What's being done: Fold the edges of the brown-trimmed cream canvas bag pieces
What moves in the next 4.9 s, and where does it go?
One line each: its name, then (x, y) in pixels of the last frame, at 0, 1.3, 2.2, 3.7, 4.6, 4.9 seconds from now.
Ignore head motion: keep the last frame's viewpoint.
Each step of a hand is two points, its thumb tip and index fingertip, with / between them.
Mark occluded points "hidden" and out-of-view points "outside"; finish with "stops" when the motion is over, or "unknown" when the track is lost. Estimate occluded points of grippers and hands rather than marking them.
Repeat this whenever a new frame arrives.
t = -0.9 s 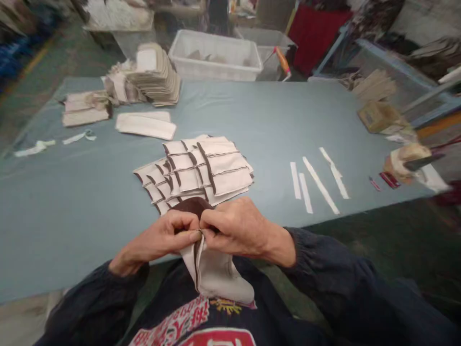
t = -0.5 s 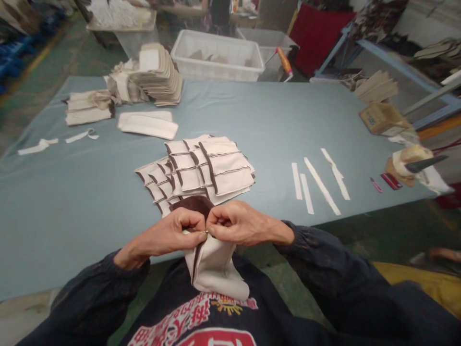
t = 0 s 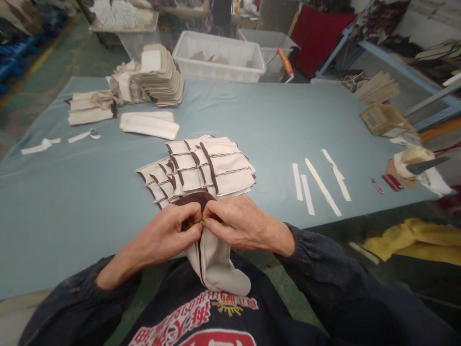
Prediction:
brown-trimmed cream canvas bag piece: (214, 254) (224, 269) (221, 266) (222, 286) (249, 318) (250, 321)
left hand: (197, 225)/(189, 230) (199, 244)/(211, 247) (203, 235)/(191, 254) (194, 255)/(173, 272) (230, 271)/(224, 261) (239, 263)/(230, 267)
right hand: (208, 221)/(209, 224) (214, 237)/(215, 240) (219, 239)/(213, 241) (237, 222)/(241, 236) (229, 266)/(236, 264) (236, 263)/(244, 264)

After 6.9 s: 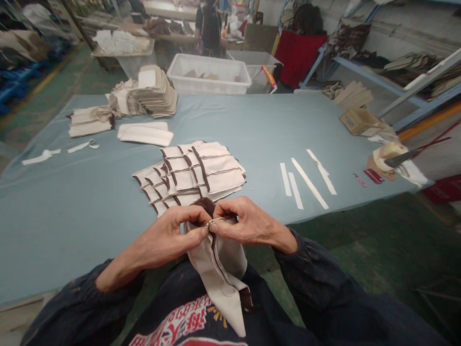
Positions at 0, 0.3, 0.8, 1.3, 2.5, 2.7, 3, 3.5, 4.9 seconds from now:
brown-trimmed cream canvas bag piece: (218, 263) (218, 262) (216, 259) (212, 253) (209, 252) (207, 252) (205, 252) (209, 255) (204, 241)
left hand: (207, 229)/(210, 237) (215, 230)/(206, 239) (210, 222)/(207, 229) (198, 224)/(202, 228) (196, 228)/(206, 231) (195, 223)/(201, 227) (191, 226)/(207, 227) (193, 229)/(201, 219) (196, 215)/(185, 226)
right hand: (212, 226)/(220, 229) (211, 226)/(222, 229) (215, 225)/(218, 225) (213, 203)/(228, 226) (210, 225)/(219, 236) (213, 221)/(211, 229) (213, 224)/(206, 232) (212, 228)/(207, 233) (201, 218)/(202, 224)

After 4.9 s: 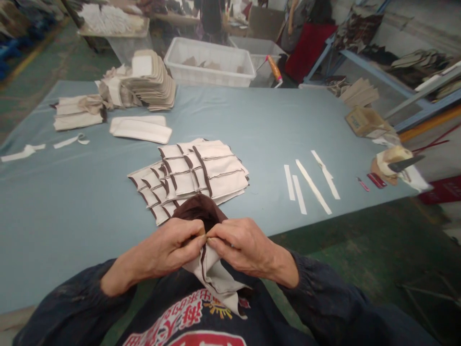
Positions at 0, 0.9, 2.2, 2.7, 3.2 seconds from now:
brown-trimmed cream canvas bag piece: (212, 267) (210, 272) (63, 271) hidden hidden
left hand: (202, 236)/(191, 250) (191, 227)/(184, 241) outside/(43, 268) unknown
right hand: (209, 239)/(208, 244) (205, 238)/(202, 250) (82, 218)/(101, 224) (148, 213)/(158, 221) (169, 222)/(177, 228)

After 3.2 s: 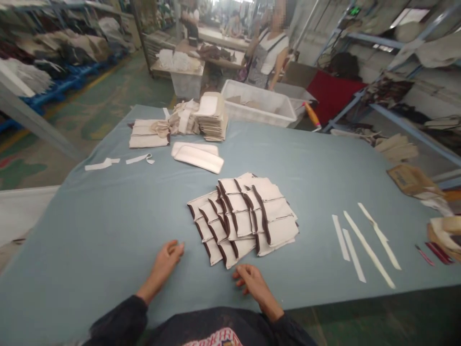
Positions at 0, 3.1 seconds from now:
brown-trimmed cream canvas bag piece: (276, 213) (246, 287)
left hand: (183, 240)/(176, 242) (266, 298)/(268, 294)
right hand: (234, 265)/(236, 272) (267, 290)/(268, 289)

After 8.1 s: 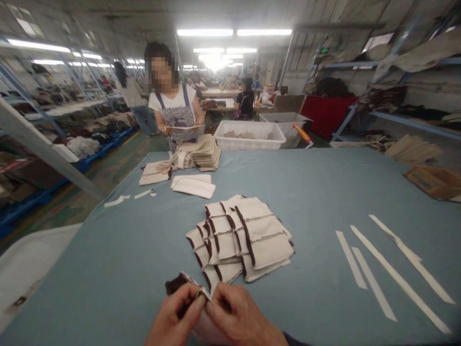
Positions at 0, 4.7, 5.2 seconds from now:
brown-trimmed cream canvas bag piece: (200, 317) (261, 281) (231, 325)
short white strip: (351, 259) (291, 230) (232, 275)
left hand: (208, 297)/(205, 311) (256, 255)/(249, 257) (235, 278)/(229, 286)
right hand: (208, 305)/(214, 317) (283, 244)/(285, 246) (237, 284)/(236, 281)

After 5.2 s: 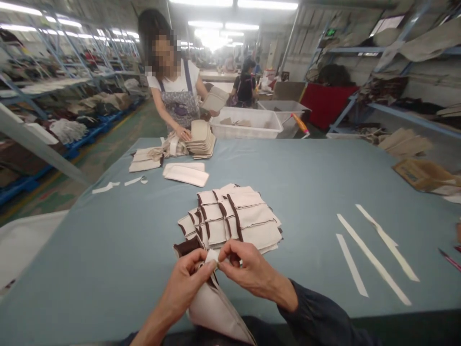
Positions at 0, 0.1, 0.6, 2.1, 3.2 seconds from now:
brown-trimmed cream canvas bag piece: (212, 303) (213, 304) (227, 300) (202, 279) (205, 281)
short white strip: (212, 258) (215, 260) (228, 262) (208, 267) (211, 265)
left hand: (218, 260)/(213, 267) (216, 260)/(210, 272) (228, 261)/(220, 274) (204, 263)/(209, 274) (208, 266)/(206, 275)
right hand: (221, 265)/(220, 262) (221, 269)/(217, 258) (228, 269)/(230, 263) (209, 264)/(212, 271) (208, 265)/(214, 270)

